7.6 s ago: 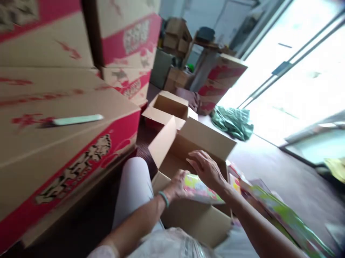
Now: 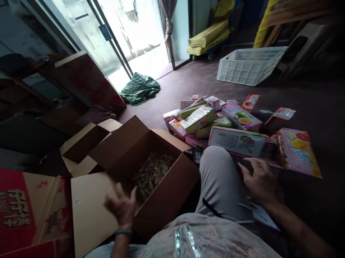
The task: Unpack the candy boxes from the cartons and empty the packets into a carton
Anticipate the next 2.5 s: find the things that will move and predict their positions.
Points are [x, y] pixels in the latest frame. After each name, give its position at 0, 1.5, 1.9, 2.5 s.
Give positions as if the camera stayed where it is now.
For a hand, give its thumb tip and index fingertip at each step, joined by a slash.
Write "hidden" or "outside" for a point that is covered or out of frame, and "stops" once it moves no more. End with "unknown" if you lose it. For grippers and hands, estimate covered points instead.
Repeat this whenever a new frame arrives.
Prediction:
purple and white candy box: [264, 216] [264, 216] [264, 216] [249, 202]

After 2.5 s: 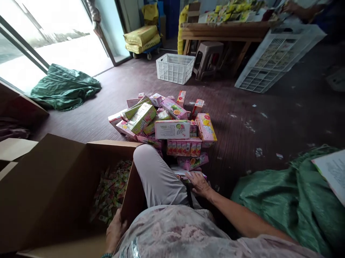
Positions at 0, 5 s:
large open cardboard carton: [100, 186] [92, 189]
left hand: [129, 218]/[126, 211] [118, 210]/[115, 216]
right hand: [194, 186]/[186, 174] [202, 199]/[193, 184]

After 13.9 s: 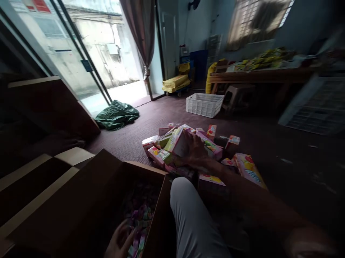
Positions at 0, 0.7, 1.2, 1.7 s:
green and white candy box: [181, 147] [118, 244] [95, 235] [114, 209]
left hand: [136, 219]/[130, 210] [96, 237]/[109, 235] [66, 239]/[87, 225] [89, 217]/[97, 210]
right hand: [179, 161]/[179, 136] [127, 183]/[115, 201] [113, 192]/[120, 196] [120, 188]/[126, 190]

